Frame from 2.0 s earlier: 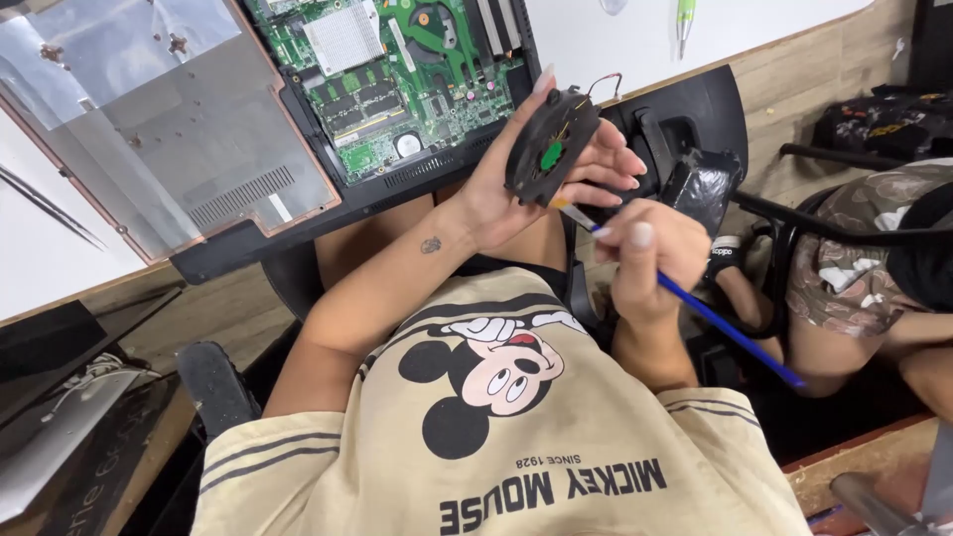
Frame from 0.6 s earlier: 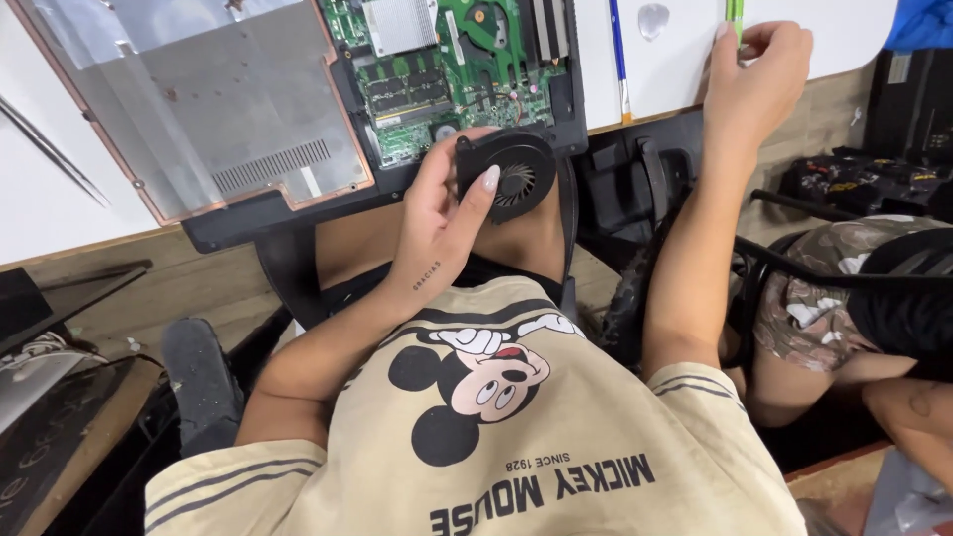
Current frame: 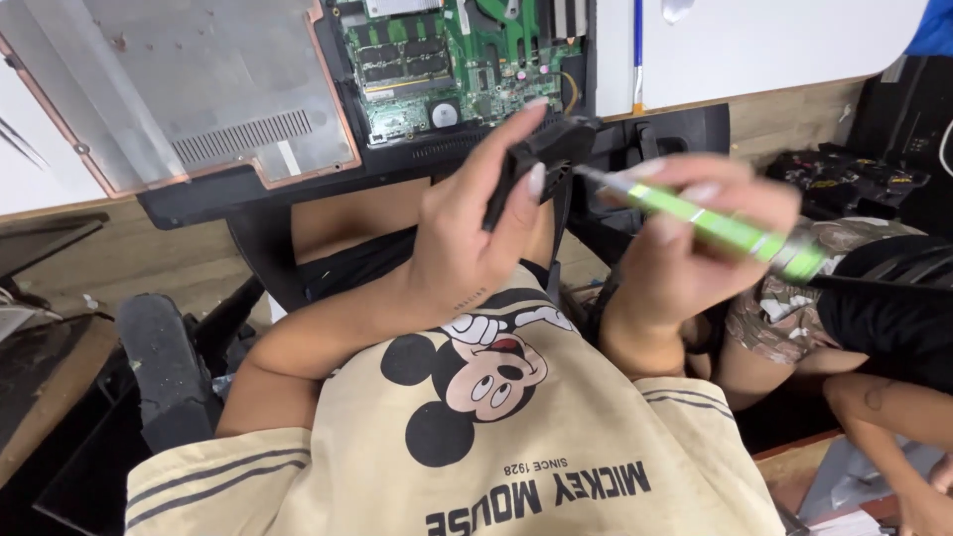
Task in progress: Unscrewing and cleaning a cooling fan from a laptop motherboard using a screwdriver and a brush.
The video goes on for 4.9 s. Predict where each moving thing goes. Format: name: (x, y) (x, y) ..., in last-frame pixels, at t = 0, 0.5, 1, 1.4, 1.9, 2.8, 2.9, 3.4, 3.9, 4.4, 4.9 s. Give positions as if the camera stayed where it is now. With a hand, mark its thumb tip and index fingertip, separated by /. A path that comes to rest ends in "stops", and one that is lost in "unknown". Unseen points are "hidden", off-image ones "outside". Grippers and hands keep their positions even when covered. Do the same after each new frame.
black laptop cooling fan: (546, 161) (565, 156) (576, 158) (575, 160) (584, 168) (601, 185) stops
green precision screwdriver: (703, 222) (645, 245) (661, 245) (654, 254) (666, 260) (686, 293) (687, 287) (686, 288) (688, 285) (691, 285) (695, 280)
left hand: (533, 182)/(530, 113) (559, 188)/(549, 126) (565, 196)/(560, 137) (561, 193)/(564, 139) (569, 203)/(569, 148) (579, 216)/(585, 162) (581, 217)/(586, 160) stops
right hand: (666, 213)/(694, 189) (634, 258)/(670, 241) (656, 263)/(683, 240) (640, 260)/(685, 253) (651, 270)/(697, 257) (675, 284)/(793, 315) (774, 299)/(664, 233) (680, 286)/(783, 285) (775, 299)/(660, 238) (679, 280)/(796, 304) (684, 281)/(795, 295)

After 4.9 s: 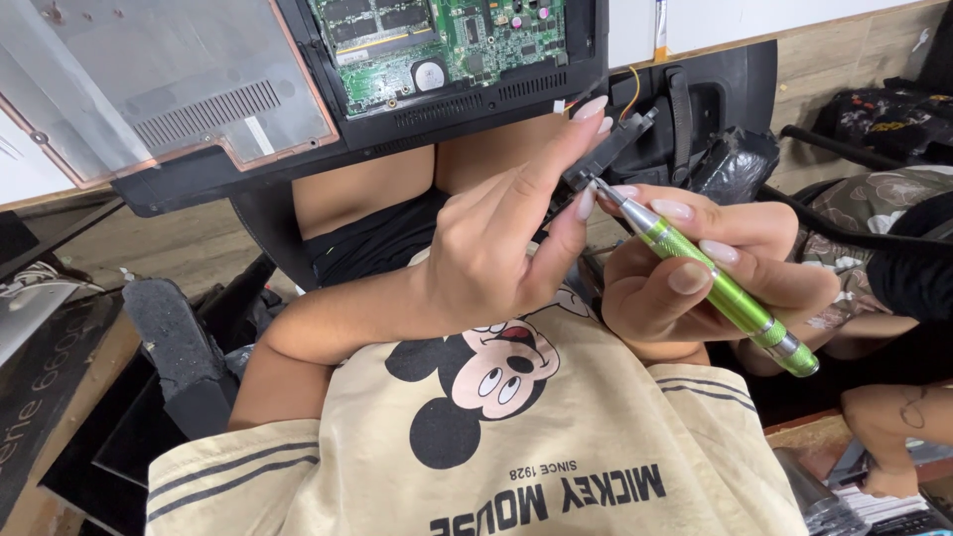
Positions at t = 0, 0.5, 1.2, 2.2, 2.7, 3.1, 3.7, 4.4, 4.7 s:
black laptop cooling fan: (602, 156) (602, 155) (596, 143) (558, 169) (556, 168) (552, 171) stops
green precision screwdriver: (704, 277) (706, 278) (718, 256) (697, 267) (691, 276) (694, 272) (669, 277) (672, 277) (662, 281)
left hand: (581, 196)/(585, 127) (581, 195)/(588, 130) (570, 179)/(590, 121) (563, 189)/(569, 120) (560, 184)/(573, 126) (557, 193)/(569, 128) (545, 194)/(557, 123) (552, 189)/(564, 123) (551, 194)/(565, 129)
right hand: (700, 263)/(834, 287) (697, 254)/(842, 294) (703, 241)/(736, 223) (644, 251)/(693, 233) (631, 236)/(653, 236) (642, 270)/(664, 216) (645, 276)/(632, 279) (635, 279)/(654, 272) (646, 317)/(638, 289)

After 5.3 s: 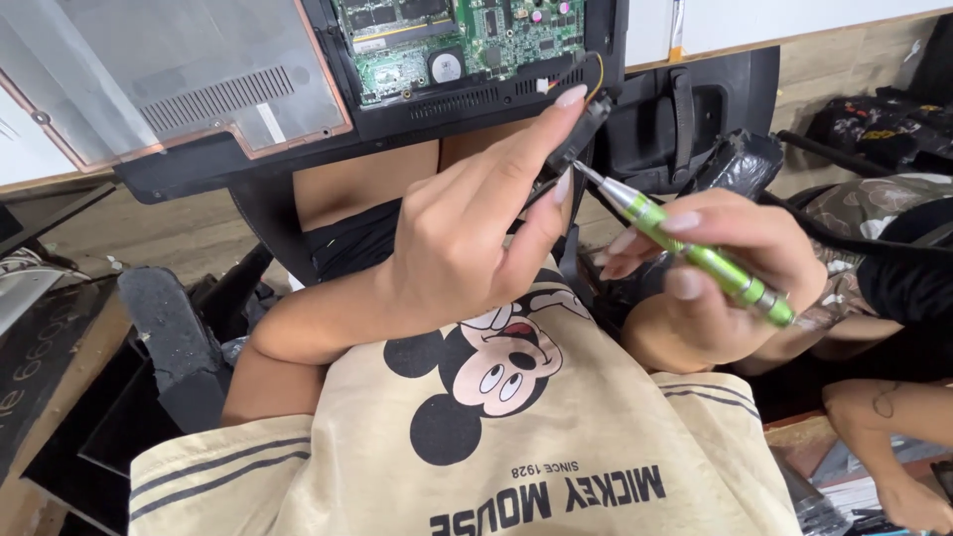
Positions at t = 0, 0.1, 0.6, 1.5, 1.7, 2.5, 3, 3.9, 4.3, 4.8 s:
black laptop cooling fan: (567, 152) (558, 149) (382, 154) (599, 59) (612, 55) (599, 18) stops
green precision screwdriver: (685, 244) (674, 236) (673, 191) (760, 91) (765, 57) (726, 17) (714, 8) (694, 5) outside outside
left hand: (542, 176)/(566, 115) (533, 175)/(554, 113) (366, 149)/(346, 81) (601, 10)/outside (642, 128)/(617, 2) (607, 69)/outside (605, 50)/outside (591, 33)/outside (589, 38)/outside (595, 41)/outside
right hand: (682, 263)/(678, 222) (700, 260)/(674, 212) (683, 210)/(677, 175) (737, 83)/(763, 79) (739, 61)/(753, 29) (695, 8)/(716, 4) outside outside/(664, 17) outside outside

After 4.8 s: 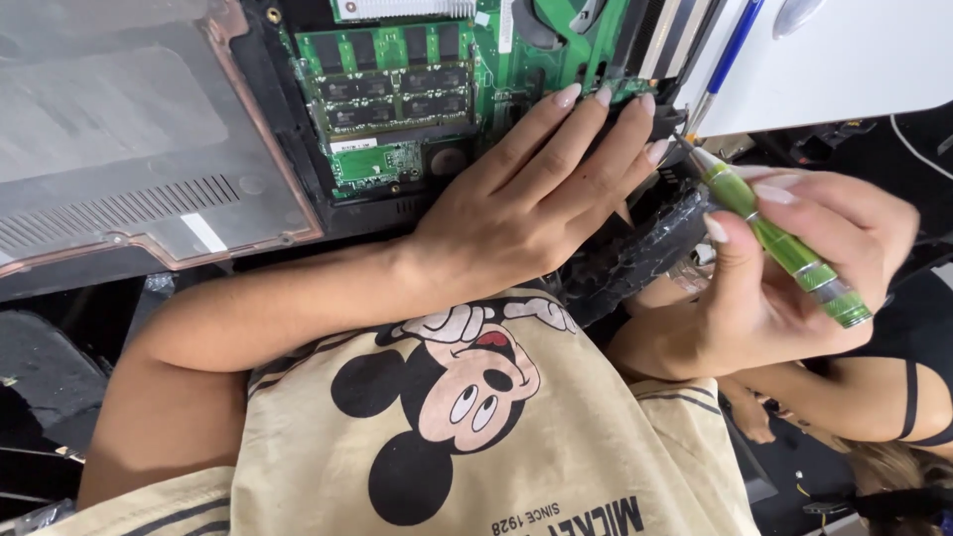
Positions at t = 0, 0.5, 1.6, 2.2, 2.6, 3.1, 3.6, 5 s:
green precision screwdriver: (771, 231) (766, 250) (754, 270) (759, 264) (767, 241) (757, 263) (735, 274) (787, 291)
left hand: (622, 182)/(666, 140) (630, 192)/(660, 149) (615, 190)/(649, 156) (608, 207)/(651, 149) (601, 212)/(650, 151) (597, 217)/(647, 153) (603, 208)/(648, 154) (677, 113)/(664, 153)
right hand: (722, 203)/(761, 195) (727, 241)/(768, 225) (723, 254)/(800, 279) (728, 252)/(784, 258) (740, 210)/(920, 221) (706, 248)/(813, 211) (692, 263)/(743, 247) (756, 270)/(860, 285)

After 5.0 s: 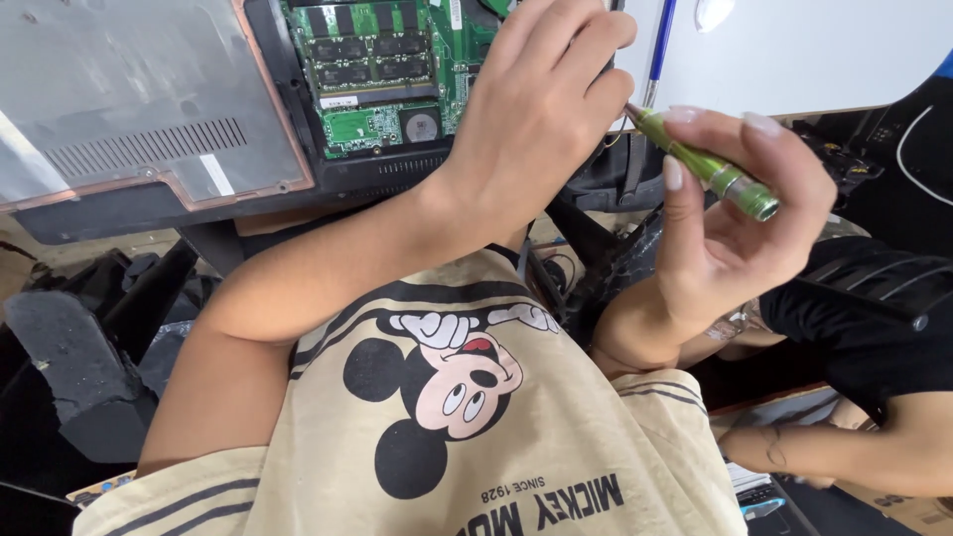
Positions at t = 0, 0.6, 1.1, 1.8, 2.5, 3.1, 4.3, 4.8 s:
green precision screwdriver: (703, 161) (728, 164) (709, 158) (710, 153) (695, 145) (712, 161) (783, 55) (787, 59)
left hand: (608, 57)/(601, 89) (620, 48)/(600, 84) (596, 77)/(605, 78) (610, 65)/(608, 75) (618, 61)/(603, 88) (627, 59)/(613, 82) unknown
right hand: (680, 156)/(751, 130) (724, 160)/(813, 142) (695, 149)/(777, 135) (696, 140)/(778, 133) (677, 155)/(791, 117) (722, 172)/(829, 176) (822, 55)/(859, 43) (822, 53)/(857, 42)

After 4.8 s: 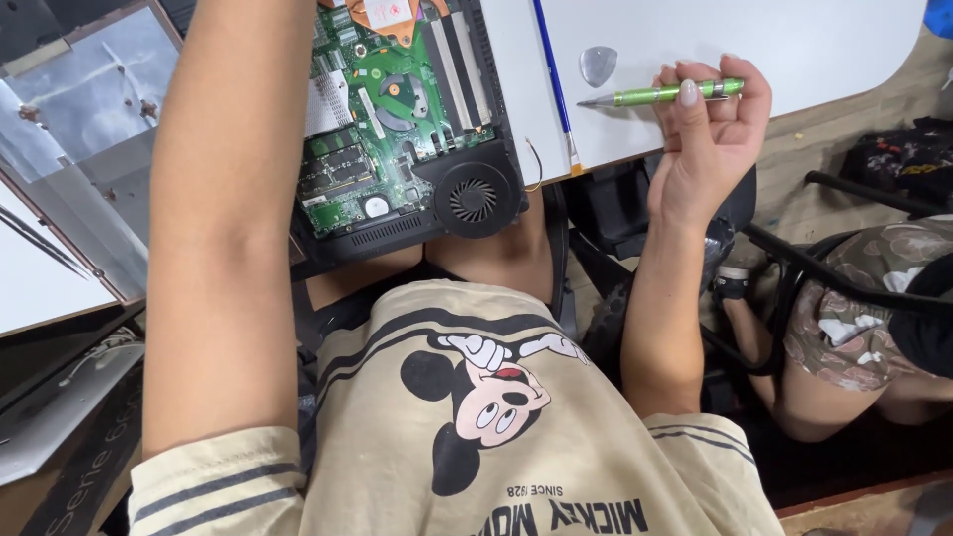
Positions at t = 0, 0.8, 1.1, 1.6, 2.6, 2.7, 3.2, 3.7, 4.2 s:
green precision screwdriver: (663, 95) (577, 232) (552, 255) (541, 248) (520, 244) (510, 247) (490, 243) (501, 242) (483, 243)
right hand: (687, 84)/(723, 65) (581, 251)/(632, 231) (560, 273)/(603, 263) (547, 263)/(589, 259) (523, 245)/(549, 254) (514, 258)/(533, 260) (499, 247)/(511, 238) (506, 244)/(531, 243) (483, 242)/(508, 248)

